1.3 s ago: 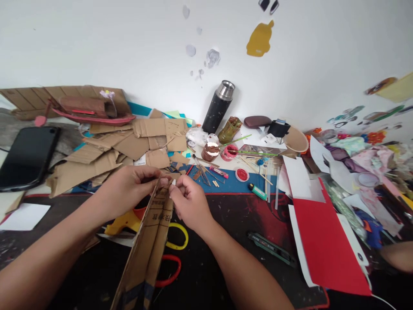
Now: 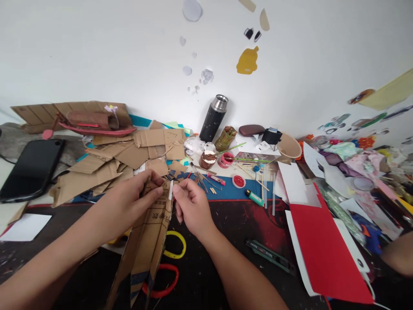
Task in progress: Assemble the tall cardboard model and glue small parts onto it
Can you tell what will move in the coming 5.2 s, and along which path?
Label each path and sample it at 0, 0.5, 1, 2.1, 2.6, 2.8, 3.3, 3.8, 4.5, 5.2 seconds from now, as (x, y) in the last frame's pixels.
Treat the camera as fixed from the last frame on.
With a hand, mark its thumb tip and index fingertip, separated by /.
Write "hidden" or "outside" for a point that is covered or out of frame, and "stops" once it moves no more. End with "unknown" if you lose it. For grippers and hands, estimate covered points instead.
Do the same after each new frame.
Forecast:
folded cardboard model with pointed ends: (146, 239) (140, 245) (153, 245) (143, 220) (77, 182) (69, 178) (42, 188) (62, 203) (124, 229) (133, 229)
yellow hot glue gun: (119, 238) (119, 238) (119, 238) (119, 238) (119, 238) (122, 237) (124, 231) (148, 197) (184, 179) (183, 184)
left hand: (165, 186)/(161, 188) (165, 188)/(159, 191) (162, 198)/(167, 187) (161, 184)/(156, 169) (53, 125)/(86, 123) (8, 116)/(43, 121) outside/(22, 113) (16, 117)/(72, 112) (145, 176)/(146, 174) (153, 184)/(150, 177)
right hand: (170, 183)/(176, 194) (167, 185)/(174, 196) (171, 184)/(177, 195) (175, 180)/(175, 193) (137, 220)/(144, 219) (119, 247)/(137, 222) (128, 240)/(143, 220) (166, 196)/(156, 205) (181, 185)/(174, 204) (175, 193)/(180, 215)

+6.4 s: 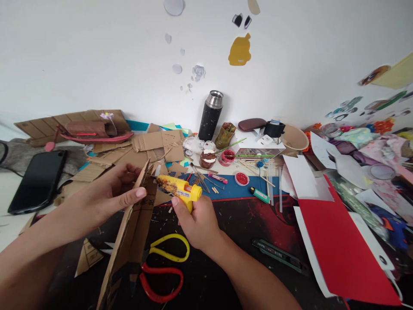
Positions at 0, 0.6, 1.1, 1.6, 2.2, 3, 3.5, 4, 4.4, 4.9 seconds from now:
right hand: (172, 198)/(180, 218) (172, 199)/(181, 217) (171, 200)/(183, 215) (171, 199)/(183, 215) (171, 201)/(182, 215) (171, 199)/(182, 214) (172, 199)/(183, 214) (173, 199)/(185, 213) stops

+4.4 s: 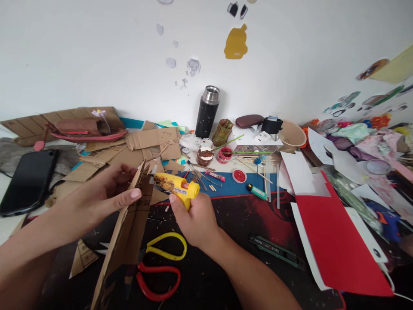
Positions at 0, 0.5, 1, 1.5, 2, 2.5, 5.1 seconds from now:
folded cardboard model with pointed ends: (128, 235) (129, 235) (129, 235) (129, 234) (129, 234) (129, 234) (100, 244)
yellow hot glue gun: (177, 187) (179, 185) (180, 184) (182, 182) (183, 181) (184, 181) (107, 297)
left hand: (146, 187)/(143, 180) (145, 188)/(143, 179) (145, 188)/(140, 181) (148, 189)/(145, 179) (148, 189)/(144, 179) (149, 189)/(146, 179) (93, 162)/(126, 151)
right hand: (170, 197)/(180, 211) (171, 195)/(182, 210) (173, 193)/(184, 209) (173, 192)/(184, 209) (174, 191)/(184, 212) (174, 190)/(184, 210) (124, 271)/(139, 258)

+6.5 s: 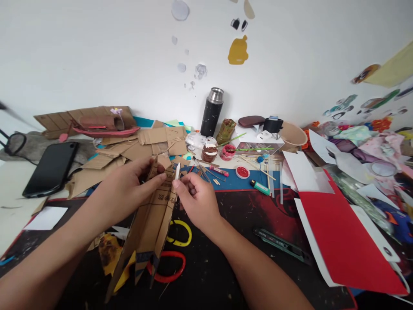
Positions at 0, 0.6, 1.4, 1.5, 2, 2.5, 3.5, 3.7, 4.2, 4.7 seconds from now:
folded cardboard model with pointed ends: (149, 224) (155, 227) (151, 235) (151, 237) (155, 233) (155, 231) (149, 234) stops
right hand: (172, 181)/(178, 191) (177, 174)/(183, 182) (176, 175)/(185, 186) (176, 176)/(185, 187) (179, 174)/(187, 185) (178, 173)/(186, 185) (176, 177)/(185, 188) stops

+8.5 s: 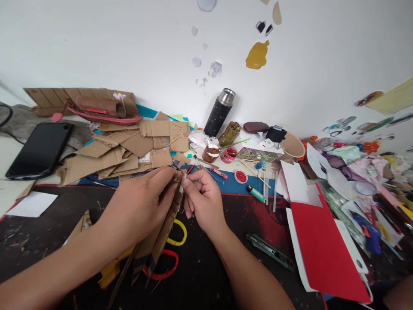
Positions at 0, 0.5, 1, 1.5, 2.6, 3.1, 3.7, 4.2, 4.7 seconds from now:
folded cardboard model with pointed ends: (152, 235) (153, 235) (153, 235) (154, 236) (161, 235) (161, 238) stops
left hand: (173, 181)/(172, 189) (174, 182)/(173, 188) (174, 183)/(173, 188) (176, 182)/(173, 189) (179, 182)/(177, 183) (180, 181)/(179, 179) (180, 180)/(177, 182) stops

